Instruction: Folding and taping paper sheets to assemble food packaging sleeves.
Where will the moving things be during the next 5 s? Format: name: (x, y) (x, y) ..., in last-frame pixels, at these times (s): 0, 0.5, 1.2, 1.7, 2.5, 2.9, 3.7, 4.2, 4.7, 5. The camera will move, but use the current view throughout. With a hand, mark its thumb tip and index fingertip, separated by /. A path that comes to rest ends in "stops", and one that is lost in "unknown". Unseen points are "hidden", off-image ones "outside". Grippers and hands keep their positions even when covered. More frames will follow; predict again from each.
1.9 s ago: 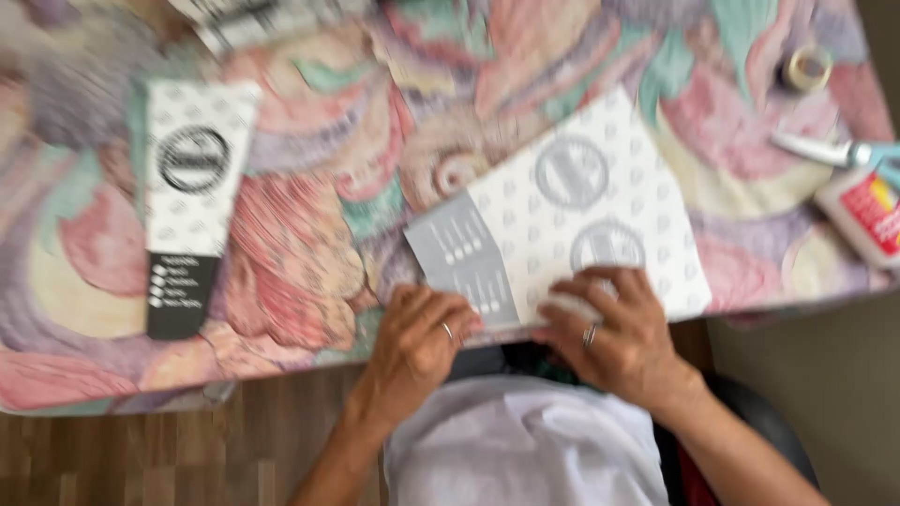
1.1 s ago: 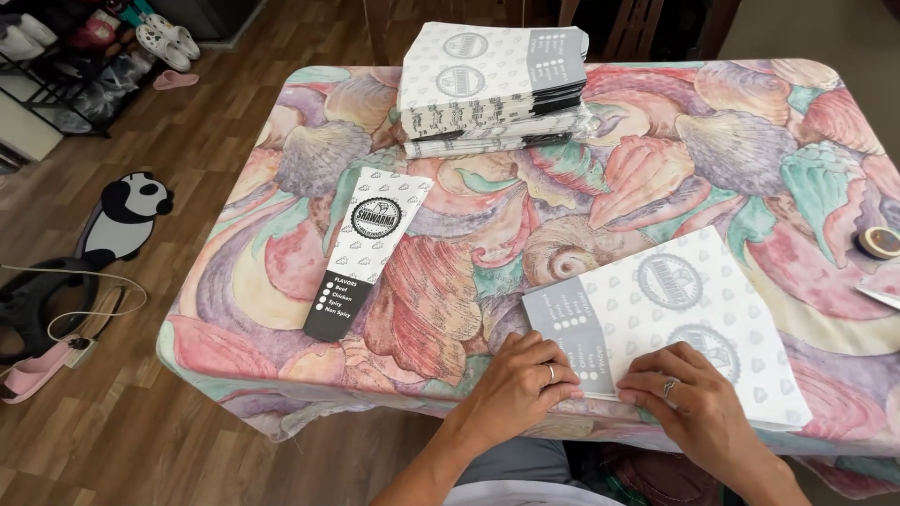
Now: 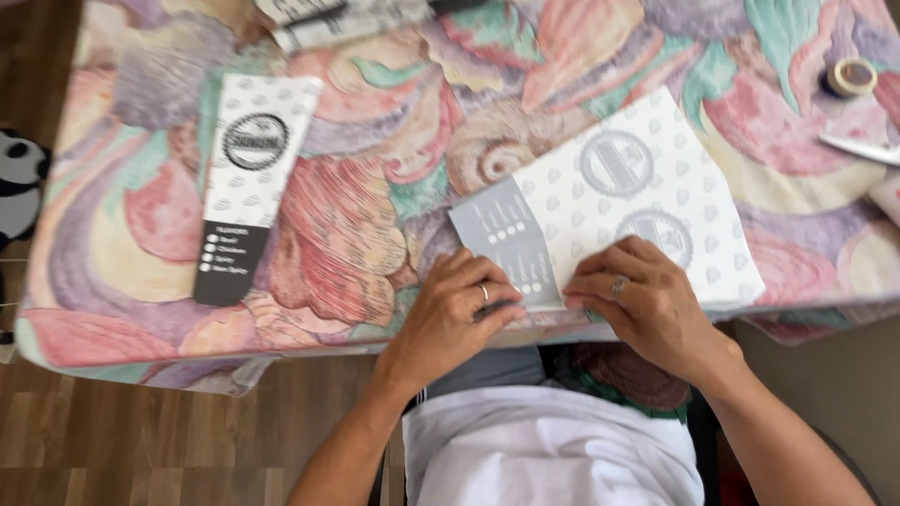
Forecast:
left hand: (526, 309)/(514, 305) (525, 305)/(517, 304) (525, 294)/(518, 297) (497, 307)/(491, 298) (505, 297)/(494, 299) (501, 289)/(490, 293) (490, 282)/(505, 273) (523, 319)/(542, 291) (580, 351)/(575, 288) (578, 336)/(612, 286)
right hand: (567, 295)/(568, 288) (570, 298)/(572, 292) (565, 305)/(566, 288) (579, 293)/(573, 300) (579, 292)/(573, 299) (580, 284)/(575, 289) (566, 280)/(573, 281) (615, 287)/(621, 282) (609, 287)/(618, 285) (643, 284)/(654, 279)

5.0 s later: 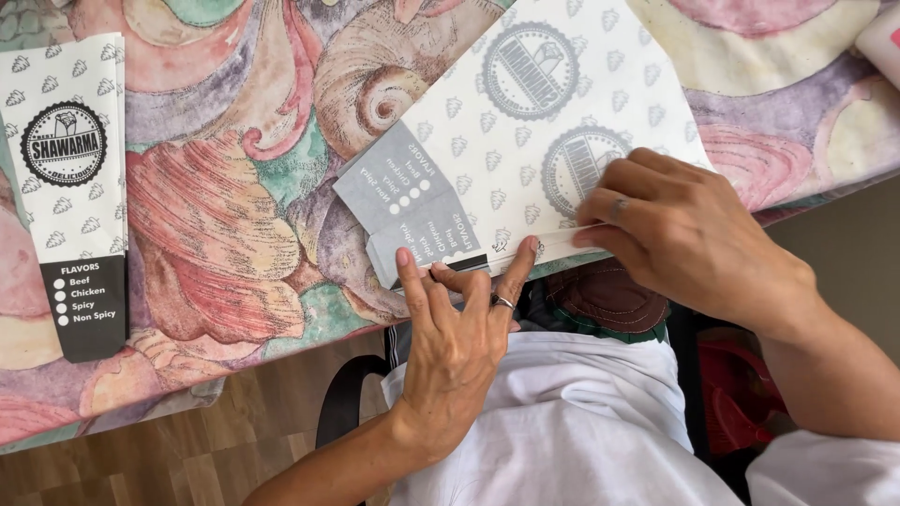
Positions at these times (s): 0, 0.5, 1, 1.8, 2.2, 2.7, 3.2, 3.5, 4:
small roll of tape: hidden hidden hidden hidden hidden hidden hidden (613, 209) (679, 200)
left hand: (517, 296)/(536, 244) (442, 283)/(564, 238) (444, 280)/(564, 237) (448, 285)/(565, 235) (452, 284)/(565, 235) (434, 291)/(555, 234) (438, 287)/(556, 236) (452, 282)/(559, 230) (452, 282)/(559, 231)
right hand: (575, 231)/(589, 221) (587, 217)/(599, 221) (644, 208)/(650, 204) (662, 199)/(685, 193) (668, 199)/(690, 173) unknown

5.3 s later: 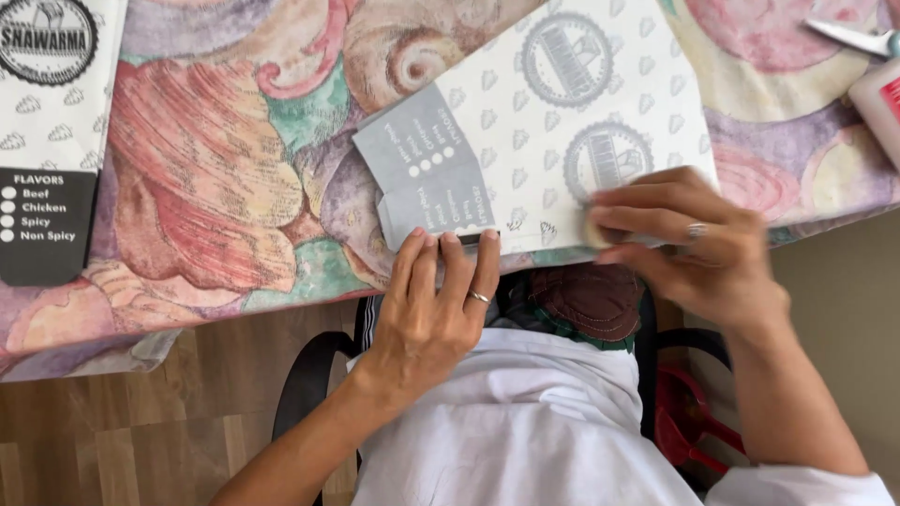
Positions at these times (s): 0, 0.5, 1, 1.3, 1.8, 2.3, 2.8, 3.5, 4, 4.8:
printed shawarma paper sleeve: (555, 126) (548, 124) (543, 128) (540, 132) (546, 129) (544, 127) (524, 119) (546, 130) (543, 125) (541, 121)
small roll of tape: (599, 225) (480, 229) (406, 242) (356, 251) (320, 231) (312, 222) stops
left hand: (456, 254)/(489, 234) (508, 295)/(490, 232) (536, 265)/(520, 240) (386, 271)/(359, 256) (341, 248)/(317, 225) (476, 260)/(459, 278) (450, 283)/(474, 256) (446, 286)/(476, 252) (450, 281)/(476, 250) (458, 275)/(475, 247)
right hand: (585, 264)/(592, 225) (501, 252)/(494, 173) (554, 244)/(535, 240) (551, 234)/(534, 241) (543, 237)/(532, 238) (535, 219)/(530, 232) (528, 211)/(525, 221) (536, 211)/(528, 223) (528, 214)/(529, 219) (537, 209)/(501, 218)

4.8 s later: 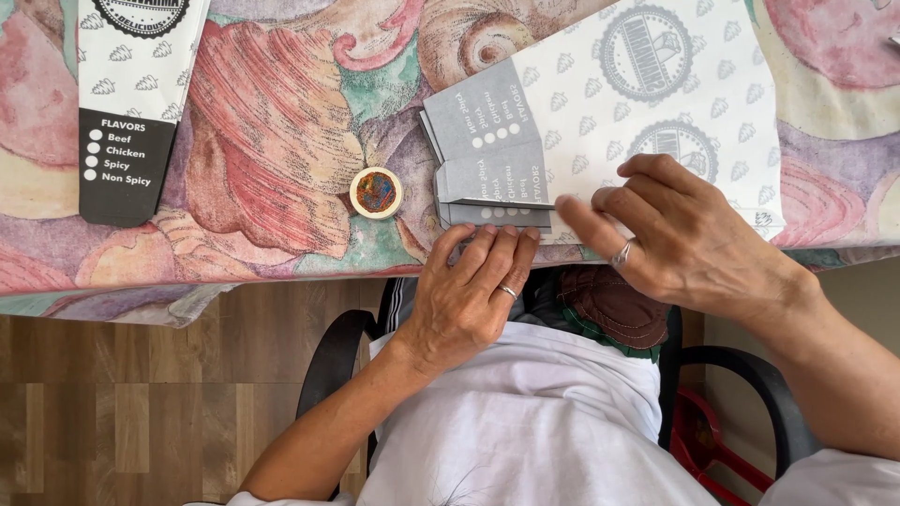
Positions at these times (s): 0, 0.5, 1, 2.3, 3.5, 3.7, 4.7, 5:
printed shawarma paper sleeve: (622, 112) (621, 115) (606, 67) (607, 120) (624, 152) stops
left hand: (513, 259)/(532, 234) (529, 240)/(537, 230) (533, 234)/(536, 237) (560, 242)/(534, 194) (517, 174)/(501, 208) (515, 169)/(496, 222) (508, 178)/(510, 210) (540, 185)/(522, 220)
right hand: (604, 201)/(567, 205) (595, 210)/(578, 217) (635, 162)/(611, 173) unknown

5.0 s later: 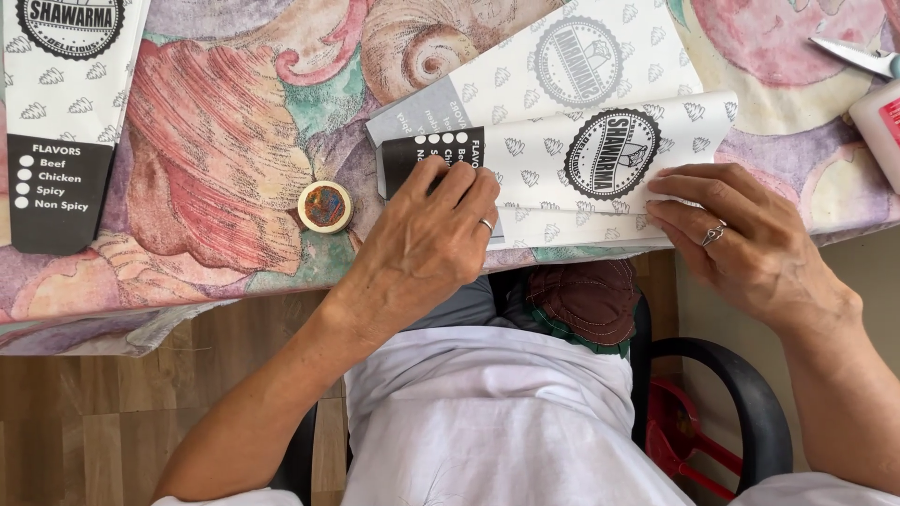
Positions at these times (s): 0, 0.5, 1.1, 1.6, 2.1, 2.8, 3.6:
printed shawarma paper sleeve: (562, 159) (562, 158) (554, 162) (538, 167) (488, 178) (526, 164) (532, 160)
small roll of tape: (325, 207) (325, 207) (325, 207) (325, 207) (466, 158) (599, 120) (704, 107)
left hand: (482, 190)/(468, 225) (484, 194)/(488, 207) (512, 211)/(514, 197) (560, 274)/(539, 194) (492, 223)/(531, 195) (476, 218)/(533, 198) (480, 219)/(541, 196)
right hand: (654, 214)/(655, 208) (656, 210)/(664, 217) (655, 214)/(645, 213) (591, 188)/(562, 183) (461, 170)/(418, 141) (600, 138)/(573, 108) (703, 132)/(694, 95)

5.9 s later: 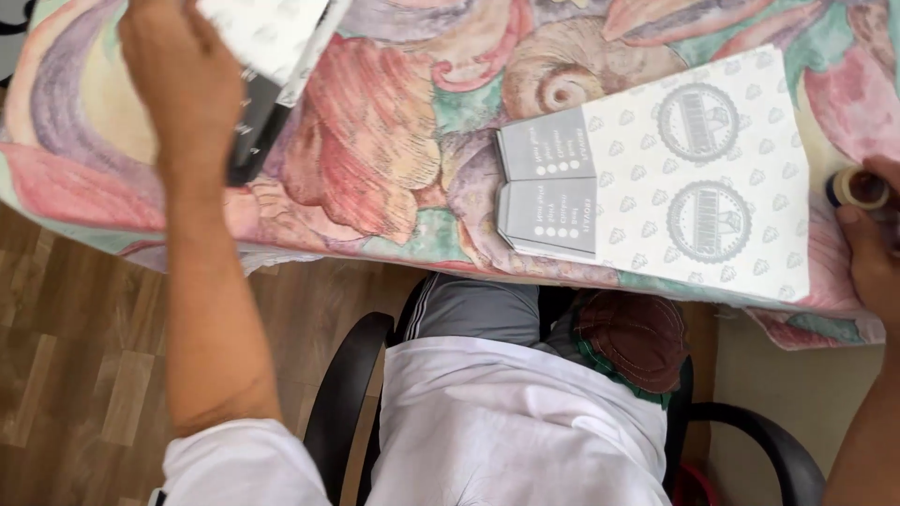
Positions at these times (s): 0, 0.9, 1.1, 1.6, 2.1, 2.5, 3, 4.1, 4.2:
printed shawarma paper sleeve: (270, 35) (303, 52) stops
left hand: (189, 8)/(200, 2) (322, 108)/(253, 36) (364, 110)/outside (513, 263)/(517, 159) (522, 260)/(527, 153) (523, 256)/(525, 150) (526, 261)/(518, 148) (523, 257)/(520, 176) (522, 252)/(518, 206)
right hand: (851, 212)/(869, 165) (678, 272)/(687, 256) (676, 270)/(687, 258) (764, 325)/(833, 209) (753, 311)/(814, 216) (751, 311)/(810, 228) (775, 309)/(826, 239) (771, 289)/(816, 252) (768, 288)/(806, 257)

